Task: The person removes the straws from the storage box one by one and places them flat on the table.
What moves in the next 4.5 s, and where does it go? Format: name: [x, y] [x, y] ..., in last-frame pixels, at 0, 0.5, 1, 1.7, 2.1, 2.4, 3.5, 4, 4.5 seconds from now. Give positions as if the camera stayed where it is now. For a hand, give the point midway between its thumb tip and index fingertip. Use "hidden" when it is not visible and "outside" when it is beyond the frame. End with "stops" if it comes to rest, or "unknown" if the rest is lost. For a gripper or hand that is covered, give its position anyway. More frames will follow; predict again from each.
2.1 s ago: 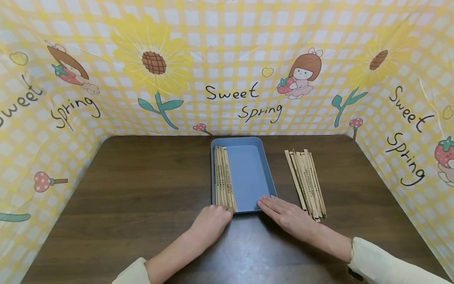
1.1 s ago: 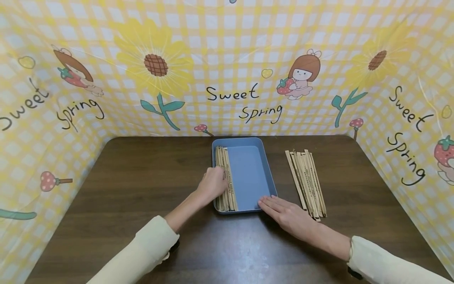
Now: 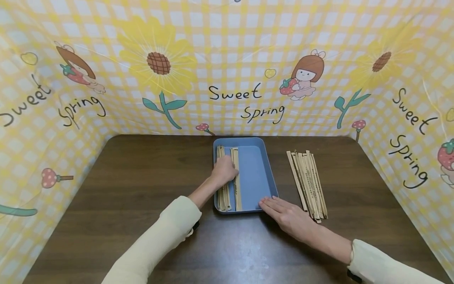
paper-wrapped straw: [238, 178] [236, 178] [237, 175] [222, 171] [212, 171] [201, 176] [181, 183] stops
left hand: [224, 171] [226, 169] [228, 169] [217, 162] [206, 163] [196, 168] [177, 176] [182, 171] [203, 163]

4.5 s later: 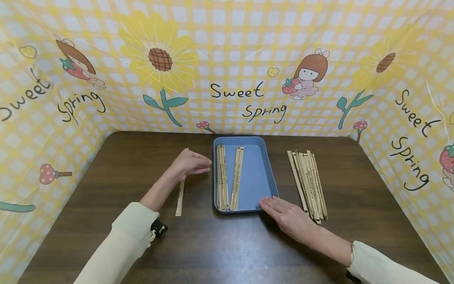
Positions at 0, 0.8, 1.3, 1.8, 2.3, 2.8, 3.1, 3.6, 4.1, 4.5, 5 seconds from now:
paper-wrapped straw: [235, 177] [235, 177] [235, 177] [237, 177] [237, 177] [233, 167] [228, 167] [213, 167] [197, 172] [186, 175] [181, 179]
left hand: [203, 162] [220, 164] [223, 170] [226, 168] [226, 168] [222, 162] [220, 162] [205, 161] [190, 166] [179, 169] [174, 173]

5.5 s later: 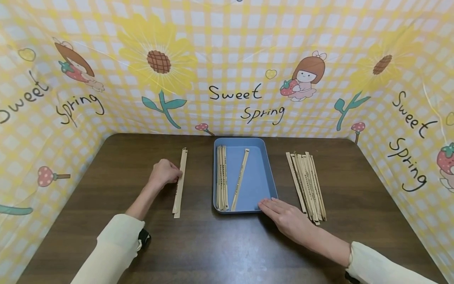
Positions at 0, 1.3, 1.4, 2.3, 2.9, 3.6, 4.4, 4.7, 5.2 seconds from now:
paper-wrapped straw: [240, 179] [240, 179] [240, 179] [240, 178] [241, 179] [240, 176] [223, 162] [211, 162] [195, 169]
left hand: [173, 174] [211, 159] [214, 160] [228, 176] [231, 177] [230, 174] [216, 158] [204, 158] [189, 165]

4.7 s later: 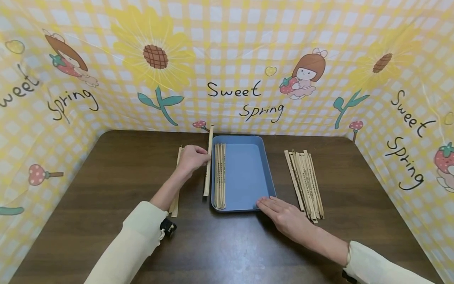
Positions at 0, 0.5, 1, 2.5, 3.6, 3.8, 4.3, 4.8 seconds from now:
paper-wrapped straw: [209, 161] [193, 168] [180, 171] [175, 176] stops
left hand: [202, 156] [186, 164] [174, 167] [179, 159] [217, 163] [215, 167] [217, 169] [220, 168]

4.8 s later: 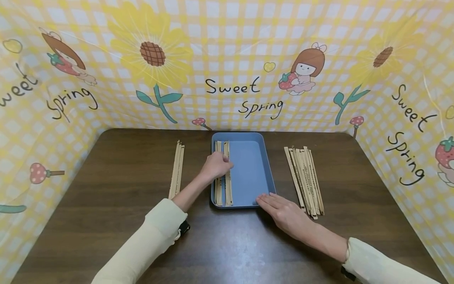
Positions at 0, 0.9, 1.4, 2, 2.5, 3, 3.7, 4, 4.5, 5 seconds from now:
paper-wrapped straw: [227, 174] [227, 174] [230, 174] [232, 173] [227, 167] [211, 165] [182, 169] [172, 172] [171, 176] [171, 177]
left hand: [219, 166] [218, 165] [220, 166] [221, 169] [217, 163] [206, 158] [176, 164] [168, 166] [165, 171] [165, 172]

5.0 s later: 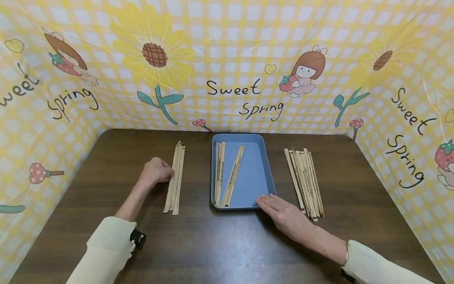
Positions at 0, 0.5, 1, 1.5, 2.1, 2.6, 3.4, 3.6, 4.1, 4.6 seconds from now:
paper-wrapped straw: [232, 174] [232, 174] [232, 174] [232, 174] [233, 174] [234, 175] [233, 174] [232, 169] [223, 162] [208, 164]
left hand: [165, 173] [176, 164] [204, 162] [219, 164] [219, 174] [223, 175] [223, 174] [222, 171] [215, 164] [200, 162]

